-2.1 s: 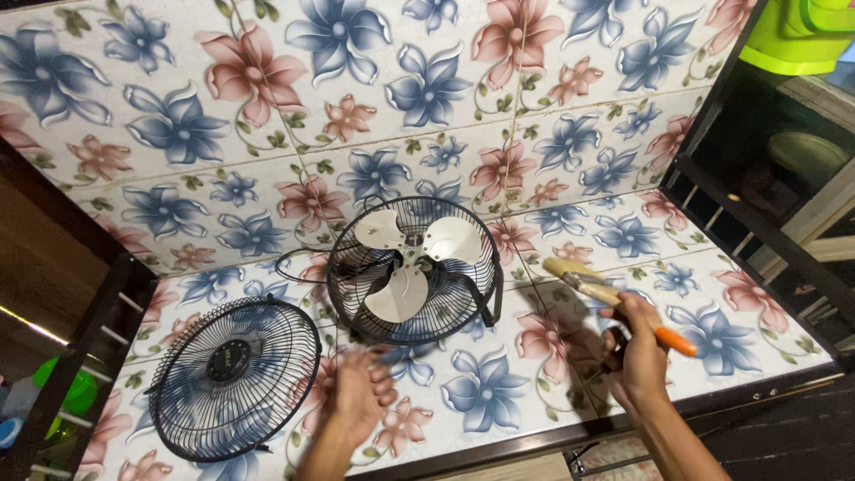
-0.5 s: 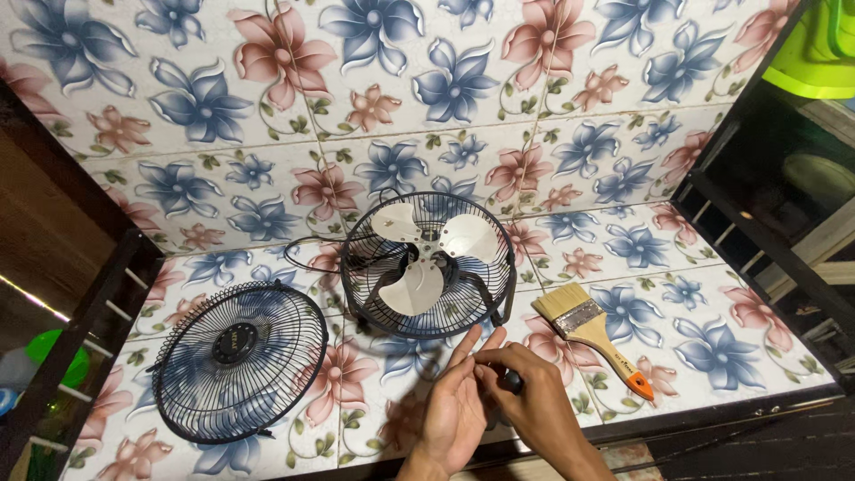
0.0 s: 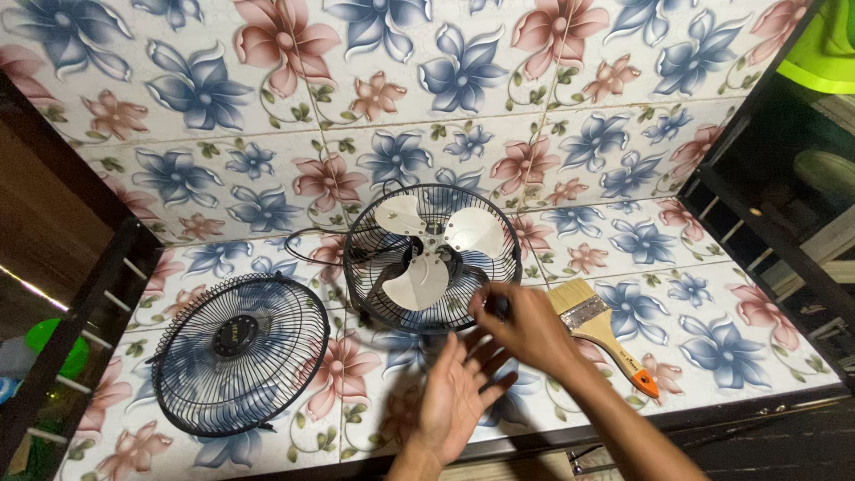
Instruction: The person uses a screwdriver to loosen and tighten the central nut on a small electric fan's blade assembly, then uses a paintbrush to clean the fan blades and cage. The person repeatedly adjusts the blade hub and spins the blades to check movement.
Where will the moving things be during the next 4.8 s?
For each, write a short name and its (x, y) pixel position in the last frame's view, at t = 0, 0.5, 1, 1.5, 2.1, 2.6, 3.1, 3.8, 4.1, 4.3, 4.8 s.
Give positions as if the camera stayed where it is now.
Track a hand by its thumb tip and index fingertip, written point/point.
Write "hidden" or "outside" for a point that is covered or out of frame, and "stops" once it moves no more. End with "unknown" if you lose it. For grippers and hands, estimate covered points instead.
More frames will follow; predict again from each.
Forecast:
black-handled screwdriver: (494, 307) (454, 260) (455, 259) (457, 259) (468, 221) (461, 246) (459, 250) (449, 246) hidden hidden hidden
left hand: (451, 338)/(487, 333) (413, 329)/(423, 313) (402, 312)/(426, 287) stops
right hand: (479, 314)/(477, 309) (461, 280)/(456, 279) (456, 277)/(457, 269) (457, 277)/(461, 267) (454, 227)/(476, 249) (449, 253)/(466, 256) (451, 259)/(462, 259) (451, 243)/(481, 249) (463, 256)/(459, 231) (444, 256)/(467, 237) (442, 250)/(466, 237)

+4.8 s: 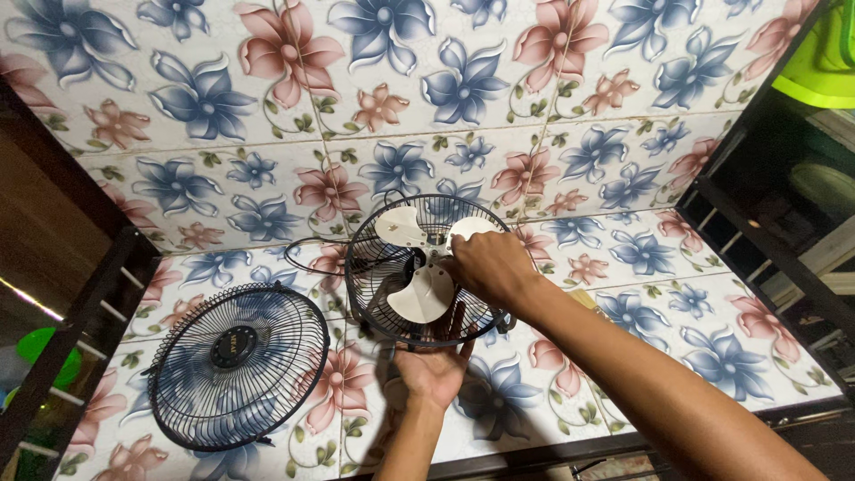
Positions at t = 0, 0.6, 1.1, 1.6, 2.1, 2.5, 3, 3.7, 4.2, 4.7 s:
black-handled screwdriver: hidden hidden hidden hidden hidden hidden hidden (457, 301) (451, 295) (476, 300)
left hand: (401, 328)/(432, 304) (401, 326)/(433, 304) (389, 328)/(430, 301) (432, 322)/(443, 313) (445, 332)/(446, 319) (442, 336)/(449, 324) (443, 341)/(451, 329) (445, 337)/(452, 326) (443, 333)/(448, 343) (444, 337)/(459, 332)
right hand: (445, 262)/(469, 249) (454, 277)/(473, 248) (457, 274)/(473, 252) (456, 284)/(473, 253) (462, 280)/(463, 255) (446, 272)/(473, 272) (465, 284)/(473, 285) (451, 310)/(466, 323) (457, 297)/(443, 322) (481, 318)/(488, 314)

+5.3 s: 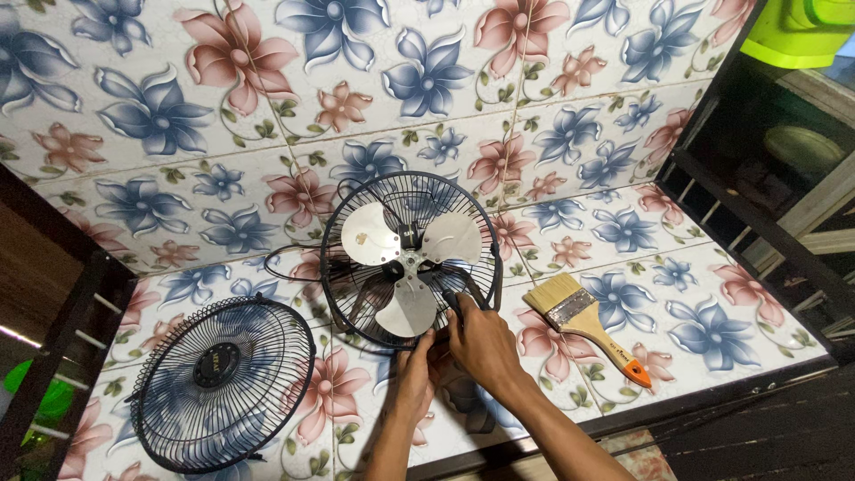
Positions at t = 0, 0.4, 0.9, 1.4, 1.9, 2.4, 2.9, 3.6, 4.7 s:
black-handled screwdriver: (449, 297) (450, 291) hidden hidden hidden (446, 287) (571, 347) (578, 330) (584, 327)
left hand: (429, 331)/(440, 324) (427, 333)/(439, 325) (429, 339)/(428, 341) (429, 341)/(427, 331) (429, 338)/(430, 324) (428, 334)/(440, 329) (427, 332)/(441, 336) (593, 345)/(571, 311) (592, 350)/(584, 317)
right hand: (450, 313)/(458, 297) (448, 306)/(465, 298) (436, 304)/(433, 293) (434, 296)/(438, 292) (428, 286)/(440, 302) (447, 285)/(460, 310) (572, 357)/(587, 354) (583, 346)/(593, 319) (584, 348)/(601, 316)

